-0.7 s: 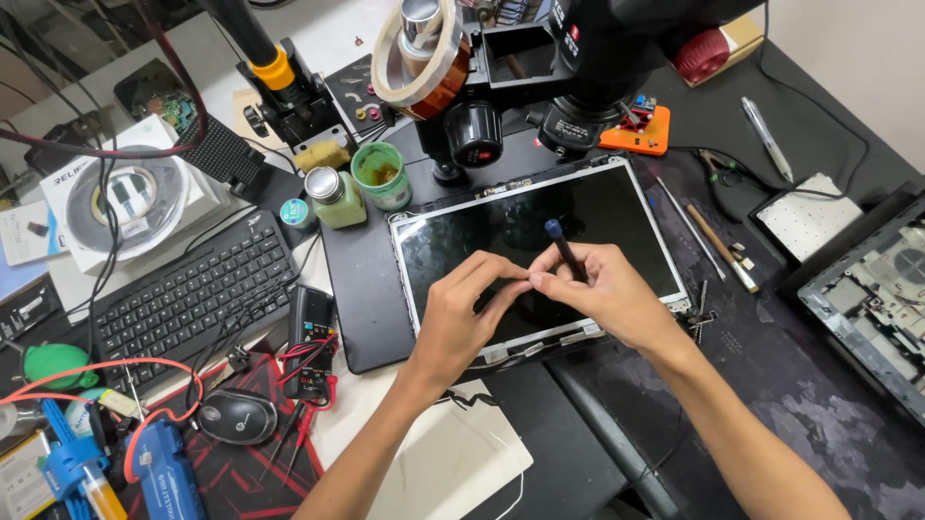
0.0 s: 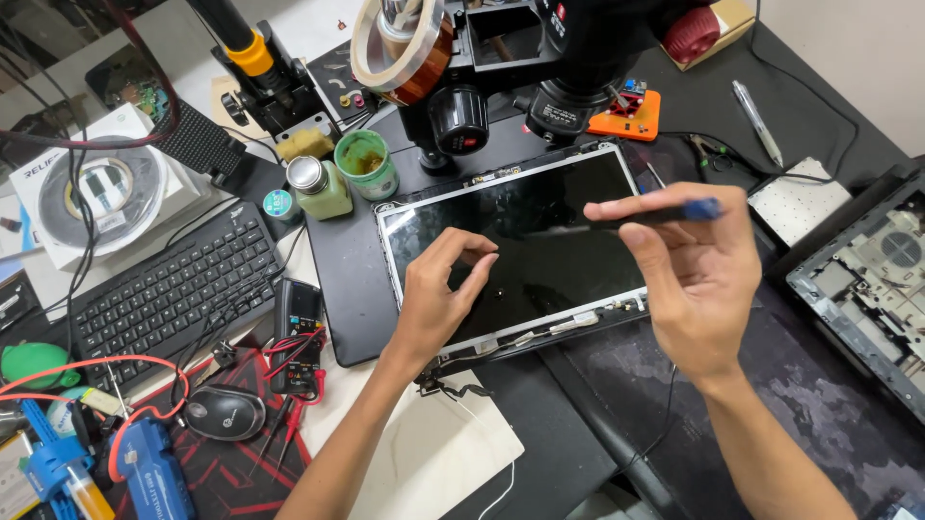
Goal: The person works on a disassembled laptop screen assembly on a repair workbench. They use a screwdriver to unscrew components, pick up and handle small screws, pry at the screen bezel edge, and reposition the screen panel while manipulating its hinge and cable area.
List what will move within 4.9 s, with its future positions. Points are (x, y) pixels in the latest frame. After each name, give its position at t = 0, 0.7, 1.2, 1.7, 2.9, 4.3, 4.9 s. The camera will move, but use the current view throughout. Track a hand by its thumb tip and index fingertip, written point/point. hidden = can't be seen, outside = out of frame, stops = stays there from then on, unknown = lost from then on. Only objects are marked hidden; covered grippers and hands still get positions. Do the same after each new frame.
black precision screwdriver with blue cap: (636, 217) (610, 230) (594, 227) (518, 221) (339, 212) (344, 215) (331, 218)
laptop screen assembly: (517, 254) (517, 254) (517, 254) (519, 265) (518, 269) (511, 274) (511, 274)
left hand: (492, 260)/(488, 247) (493, 260)/(487, 251) (479, 292)/(459, 246) (419, 302)/(391, 268) (421, 322)/(386, 272) (422, 321)/(386, 268) (415, 313)/(377, 264)
right hand: (626, 226)/(643, 197) (620, 228)/(651, 216) (617, 220)/(643, 176) (533, 206)/(588, 164) (341, 218)/(339, 170) (337, 212)/(340, 183) (340, 208)/(332, 186)

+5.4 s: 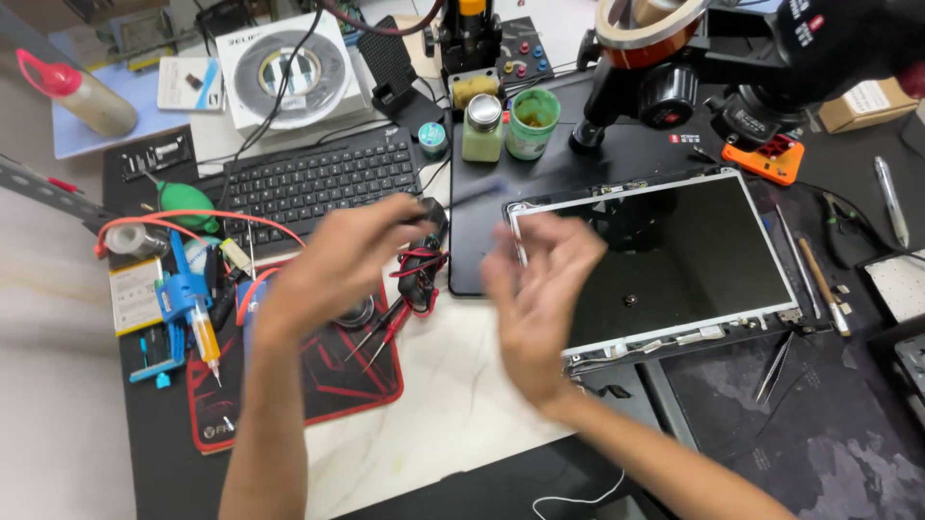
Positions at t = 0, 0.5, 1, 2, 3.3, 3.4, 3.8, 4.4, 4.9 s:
black precision screwdriver with blue cap: (434, 211) (256, 221) (261, 226) (325, 188) (884, 354) (881, 373) (924, 424) outside outside
black computer mouse: (354, 311) (322, 295) (328, 300) (320, 299) (320, 299) (320, 299) (320, 299) hidden hidden
left hand: (420, 230)/(424, 219) (250, 238)/(255, 245) (259, 243)/(253, 248) (320, 211)/(329, 200) (543, 298)/(550, 278) (541, 285)/(548, 271) (610, 301)/(607, 279) (877, 424)/(893, 421) (850, 429)/(854, 430)
right hand: (486, 262)/(542, 225) (317, 332)/(294, 294) (323, 342)/(304, 308) (414, 376)/(401, 338) (819, 323)/(796, 323) (814, 342)/(792, 337) (843, 401)/(849, 383) outside (922, 450)/(919, 411)

